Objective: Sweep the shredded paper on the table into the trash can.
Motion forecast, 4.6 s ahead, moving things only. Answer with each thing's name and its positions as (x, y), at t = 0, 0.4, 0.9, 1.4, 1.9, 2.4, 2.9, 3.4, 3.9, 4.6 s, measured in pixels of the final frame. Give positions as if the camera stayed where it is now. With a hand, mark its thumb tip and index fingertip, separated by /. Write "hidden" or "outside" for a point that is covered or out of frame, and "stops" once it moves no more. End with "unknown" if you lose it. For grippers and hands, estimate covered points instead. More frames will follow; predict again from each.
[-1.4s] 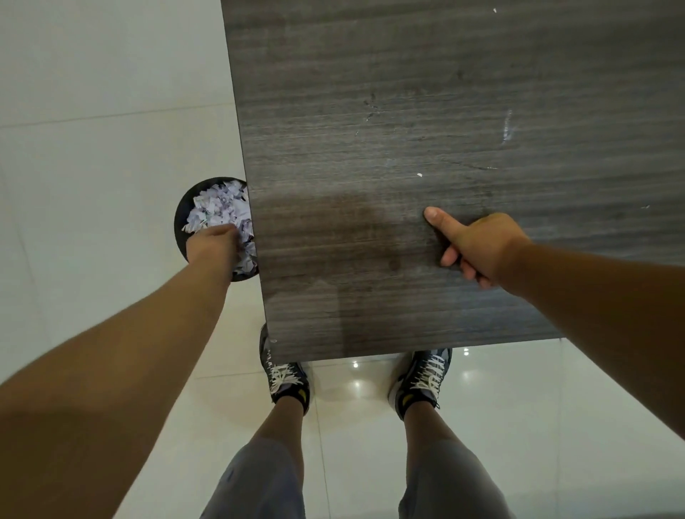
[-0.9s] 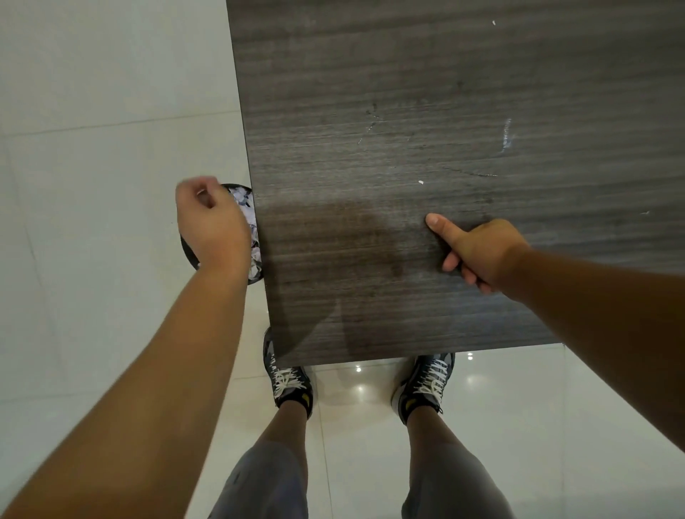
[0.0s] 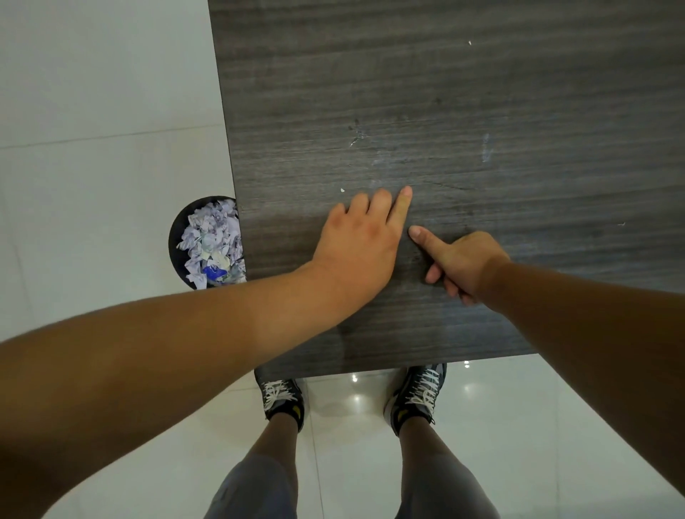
tiny white paper sliver: (470, 42) (470, 42) (470, 42) (470, 42) (470, 42) (470, 42) (483, 15) (479, 45) (464, 59) (464, 59)
left hand: (385, 235)/(408, 181) (339, 202)/(338, 198) (343, 184)/(342, 182) (223, 185)/(238, 175) (213, 243)/(214, 248) (379, 182)/(386, 164) (477, 77)/(473, 9) (473, 81)/(469, 39) (223, 231)/(228, 228) (200, 248)/(199, 251)

